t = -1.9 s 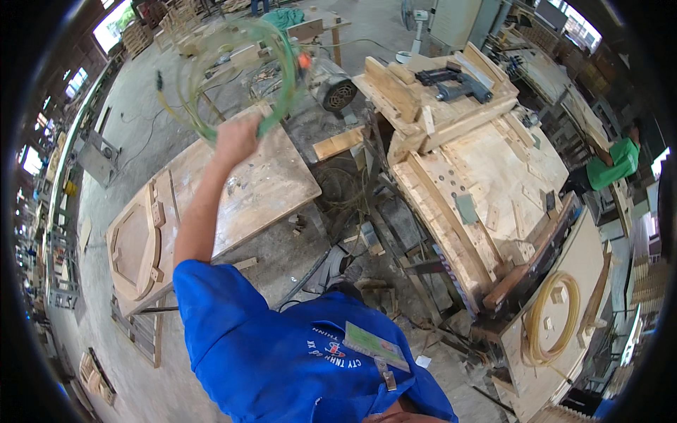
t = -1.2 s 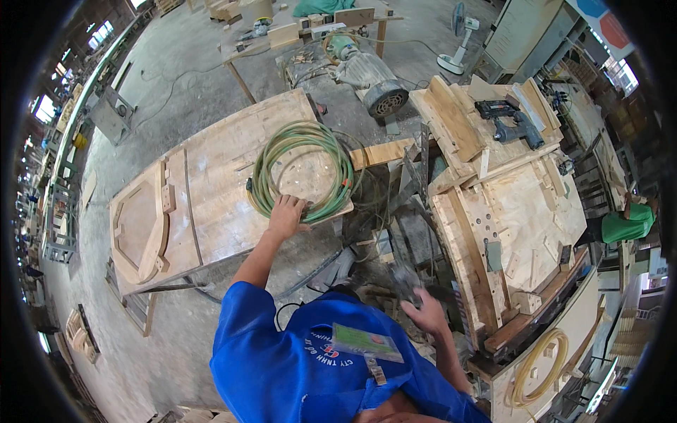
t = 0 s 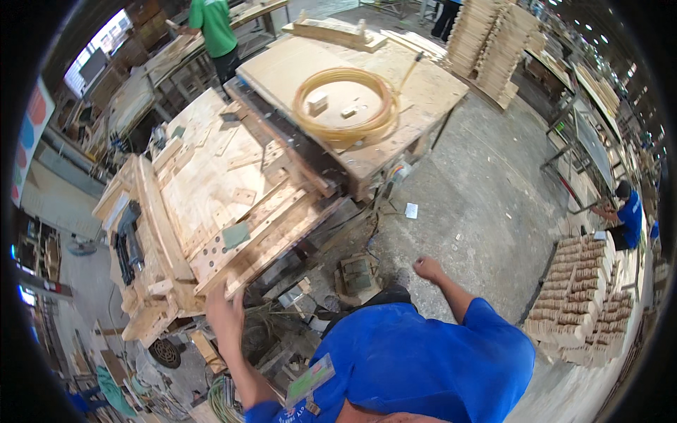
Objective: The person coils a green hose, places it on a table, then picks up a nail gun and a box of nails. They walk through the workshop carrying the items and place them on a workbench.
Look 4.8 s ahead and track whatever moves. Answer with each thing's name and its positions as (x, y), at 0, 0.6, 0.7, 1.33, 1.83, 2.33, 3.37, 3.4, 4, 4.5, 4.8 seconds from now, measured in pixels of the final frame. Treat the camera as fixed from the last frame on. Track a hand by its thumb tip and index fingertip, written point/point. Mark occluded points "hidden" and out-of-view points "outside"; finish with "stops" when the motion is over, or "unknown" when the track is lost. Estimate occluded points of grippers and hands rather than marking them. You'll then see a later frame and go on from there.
coiled yellow hose: (345, 104) (361, 101) (375, 92) (502, 93) (541, 174) (579, 170) (603, 174) stops
left hand: (239, 294)/(224, 282) (364, 133)/(356, 126) (384, 107)/(374, 105) (514, 77)/(513, 72) (559, 166)/(557, 164) (597, 162)/(595, 160) (602, 194)/(601, 191) (602, 196)/(601, 193) (605, 213)/(603, 212) (609, 221)/(607, 221) (615, 239)/(612, 239)
right hand: (413, 265)/(415, 264) (482, 318)/(478, 318) (471, 337)/(468, 335) (517, 238)/(513, 240) (508, 267)/(504, 269) (569, 249)/(565, 251) (600, 219)/(597, 224) (601, 219)/(599, 225) (608, 223)/(605, 226) (614, 238)/(611, 240) (616, 246)/(614, 249)

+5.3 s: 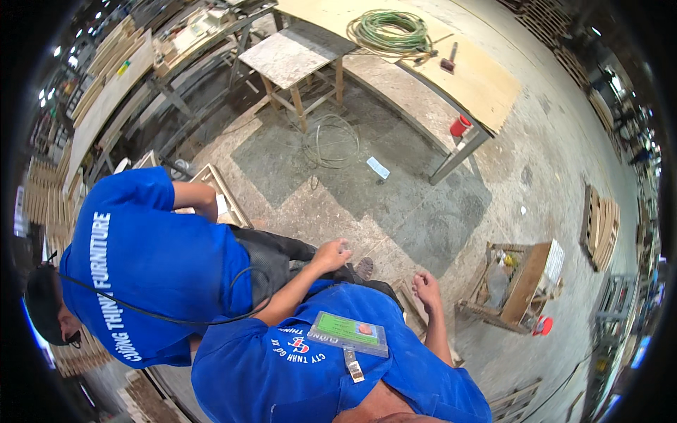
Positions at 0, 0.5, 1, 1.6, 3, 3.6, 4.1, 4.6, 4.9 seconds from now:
red-headed mallet: hidden hidden hidden outside (205, 2) (147, 16) (137, 37) (135, 33) (140, 24)
left hand: (352, 252)/(347, 241) (314, 215)/(311, 222) (257, 165)/(259, 173) (220, 132)/(223, 136) (164, 49)/(167, 51) (153, 41)/(154, 41) (145, 57)/(148, 57) (144, 55)/(149, 54) (148, 49)/(151, 49)
right hand: (415, 275)/(414, 273) (380, 200)/(382, 197) (321, 131)/(324, 130) (251, 84)/(254, 87) (218, 13)/(222, 8) (178, 32)/(178, 35) (182, 32)/(179, 26) (180, 17)/(180, 18) (175, 9)/(175, 12)

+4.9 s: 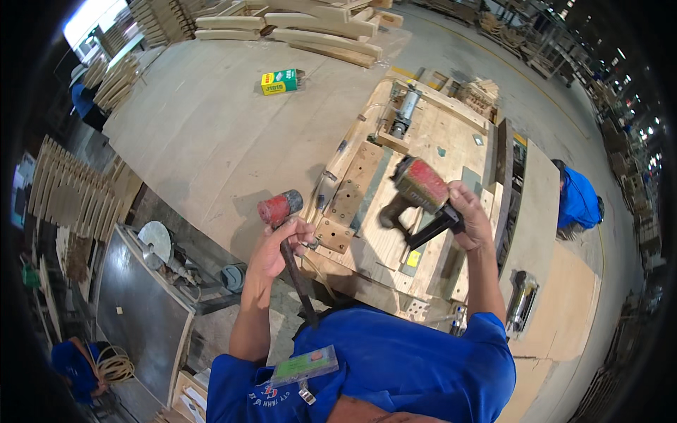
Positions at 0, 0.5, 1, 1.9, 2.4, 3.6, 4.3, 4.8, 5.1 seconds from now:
red-headed mallet: (285, 228) (324, 287) (286, 332) (148, 357) (164, 404) (212, 323) (200, 335) (212, 418) outside
red and gold nail gun: (420, 201) (345, 249) (313, 259) (206, 295) (204, 332) (245, 322) (236, 312) (241, 372) (261, 414)
gold and black nail gun: (520, 301) (520, 301) (520, 301) (492, 245) (233, 329) (261, 331) (258, 310) (247, 359) (260, 401)
green and yellow nail box: (280, 81) (280, 81) (280, 81) (280, 81) (280, 81) (280, 81) (268, 105) (184, 182) (186, 331)
left hand: (291, 222)/(301, 222) (279, 248)/(317, 253) (260, 257)/(305, 250) (188, 294)/(204, 279) (201, 332)/(207, 325) (239, 337)/(250, 326) (246, 329)/(256, 318) (248, 377)/(251, 360) (282, 414)/(265, 402)
right hand: (453, 192)/(448, 187) (391, 233)/(371, 231) (384, 260)/(381, 253) (517, 247)/(508, 239) (217, 309)/(222, 308) (261, 138)/(266, 114) (267, 106)/(268, 105) (186, 182)/(189, 183) (188, 329)/(190, 327)

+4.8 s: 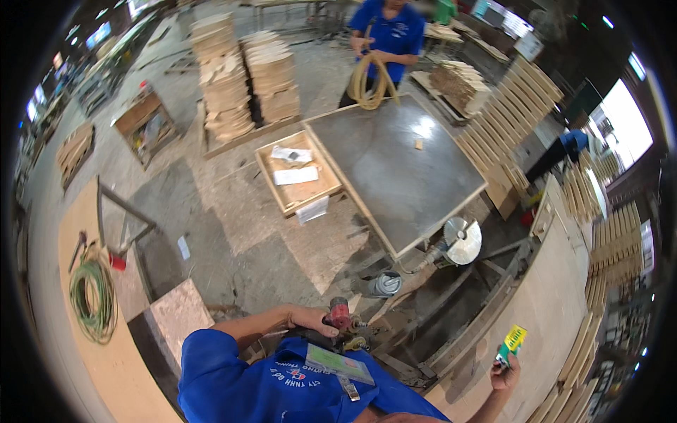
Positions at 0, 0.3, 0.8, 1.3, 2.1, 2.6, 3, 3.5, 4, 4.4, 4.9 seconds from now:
red-headed mallet: (335, 317) (276, 303) (232, 313) (234, 310) (173, 219) (185, 127) (217, 84) (269, 59) (320, 45) (340, 33) (344, 22)
red and gold nail gun: (345, 329) (288, 310) (248, 317) (238, 297) (183, 214) (193, 128) (222, 87) (270, 62) (319, 48) (340, 35) (347, 24)
gold and black nail gun: (354, 343) (297, 320) (245, 305) (240, 283) (188, 203) (199, 124) (226, 87) (273, 61) (321, 44) (343, 32) (349, 24)
green and yellow nail box: (511, 345) (400, 273) (275, 239) (226, 221) (234, 160) (254, 105) (273, 80) (302, 68) (348, 53) (367, 53) (375, 43)
left hand: (337, 335)/(345, 332) (277, 336)/(291, 311) (257, 330)/(251, 313) (261, 307)/(242, 297) (182, 227)/(187, 222) (187, 133)/(195, 133) (211, 91)/(223, 91) (261, 61)/(269, 68) (309, 46)/(316, 51) (335, 32)/(340, 39) (345, 22)/(347, 28)
right hand: (511, 353)/(508, 348) (406, 284)/(403, 281) (283, 243)/(281, 246) (233, 222)/(232, 224) (232, 164)/(232, 168) (250, 105)/(251, 109) (268, 79)/(269, 84) (297, 65)/(298, 70) (345, 50)/(344, 53) (364, 49)/(363, 53) (373, 38)/(373, 43)

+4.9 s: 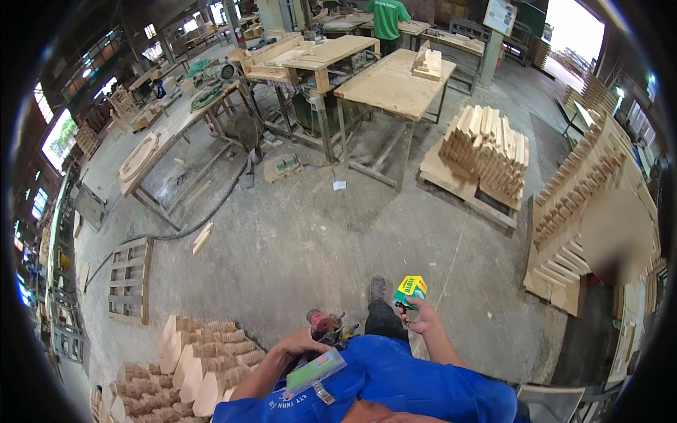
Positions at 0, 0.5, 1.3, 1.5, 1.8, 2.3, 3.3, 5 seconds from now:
red-headed mallet: (317, 323) (307, 212) (237, 144) (229, 145) (219, 129) (225, 106) (212, 92) (191, 98)
red and gold nail gun: (330, 328) (322, 222) (249, 152) (239, 151) (227, 135) (234, 112) (218, 96) (263, 91)
gold and black nail gun: (343, 335) (333, 224) (257, 151) (247, 151) (234, 133) (240, 110) (223, 94) (263, 93)
green and yellow nail box: (409, 293) (372, 180) (312, 74) (319, 61) (325, 61) (314, 57) stops
left hand: (333, 352)/(338, 333) (328, 238)/(328, 228) (251, 155)/(254, 157) (241, 153)/(244, 156) (230, 136)/(232, 138) (234, 110)/(238, 115) (218, 94)/(221, 100) (249, 89)/(253, 88)
right hand: (407, 299)/(405, 298) (370, 181)/(369, 185) (307, 74)/(308, 77) (312, 61)/(315, 64) (319, 59)/(328, 62) (250, 113)/(251, 118) (218, 97)/(223, 96) (267, 89)/(269, 91)

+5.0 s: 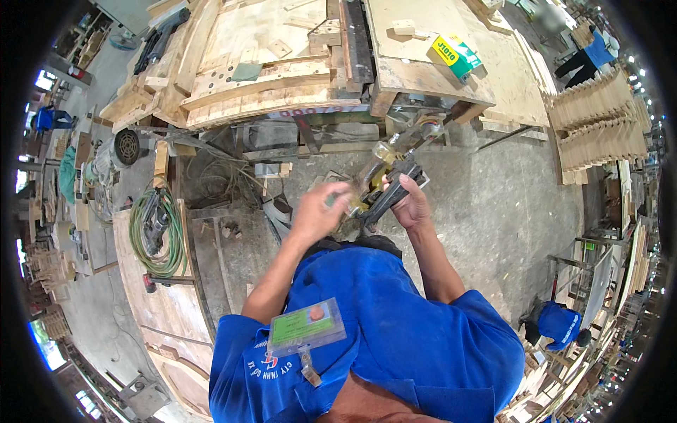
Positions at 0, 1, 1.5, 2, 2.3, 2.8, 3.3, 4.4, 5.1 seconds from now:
red and gold nail gun: (379, 180) (426, 199) (420, 184) (412, 189) (415, 203) (458, 260) (393, 315) (386, 384) outside
gold and black nail gun: (394, 189) (430, 195) (424, 179) (417, 183) (420, 201) (464, 260) (391, 321) (381, 390) outside
green and yellow nail box: (455, 56) (455, 56) (455, 56) (455, 56) (455, 56) (465, 61) (453, 42) (416, 391) outside
left hand: (347, 200)/(344, 186) (434, 221)/(422, 215) (432, 196)/(412, 193) (420, 207)/(402, 201) (409, 172)/(400, 167) (456, 84)/(470, 49) (483, 40)/(473, 43) (416, 400)/(413, 392) outside
right hand: (403, 178)/(395, 174) (431, 217)/(430, 209) (438, 196)/(422, 196) (425, 189)/(397, 191) (425, 189)/(407, 187) (468, 242)/(463, 246) (406, 304)/(398, 305) (389, 392)/(387, 386) outside

